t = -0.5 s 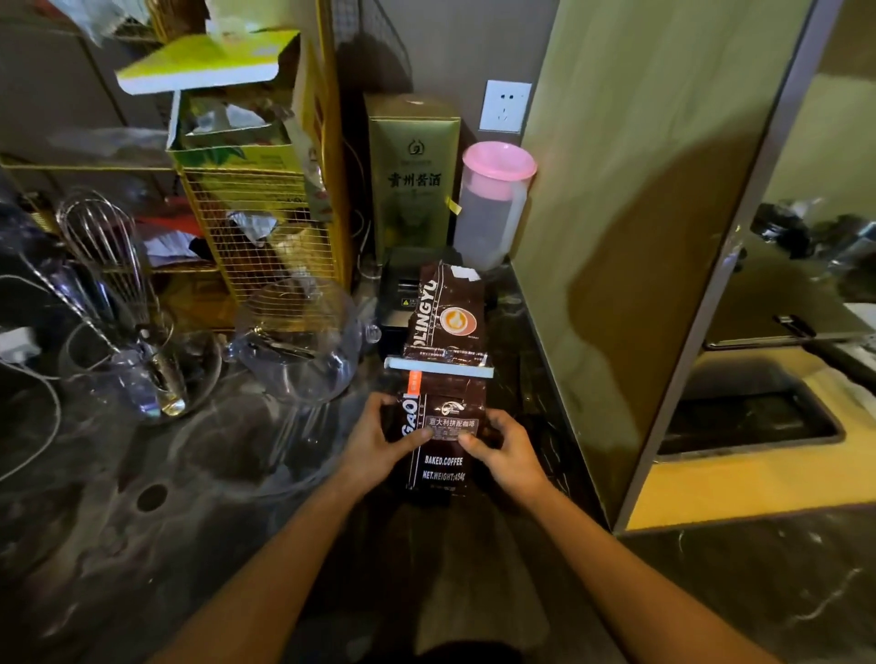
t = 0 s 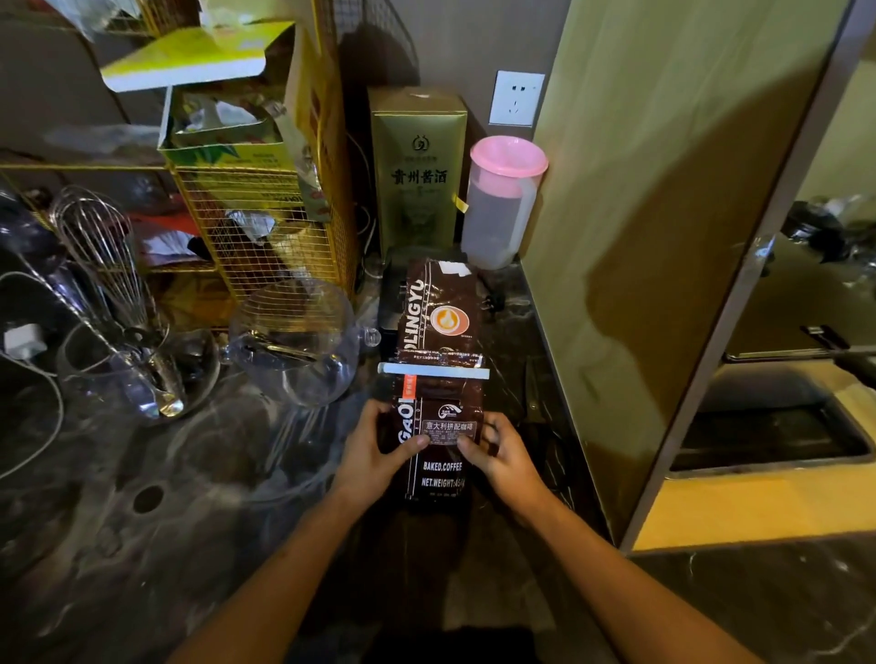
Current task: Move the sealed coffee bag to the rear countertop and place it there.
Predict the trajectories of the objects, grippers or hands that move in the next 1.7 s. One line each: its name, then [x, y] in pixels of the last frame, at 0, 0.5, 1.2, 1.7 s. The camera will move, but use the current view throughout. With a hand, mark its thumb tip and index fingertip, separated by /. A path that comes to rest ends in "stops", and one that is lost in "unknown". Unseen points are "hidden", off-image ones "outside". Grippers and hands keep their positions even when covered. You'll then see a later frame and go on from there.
brown coffee bag with blue sealing clip: [438, 382] [430, 367] [427, 355] [427, 359]
left hand: [425, 442]/[401, 417] [428, 431]/[396, 400] [431, 427]/[394, 389] [421, 429]/[391, 394]
right hand: [458, 441]/[469, 419] [459, 435]/[466, 403] [451, 435]/[465, 396] [454, 430]/[476, 388]

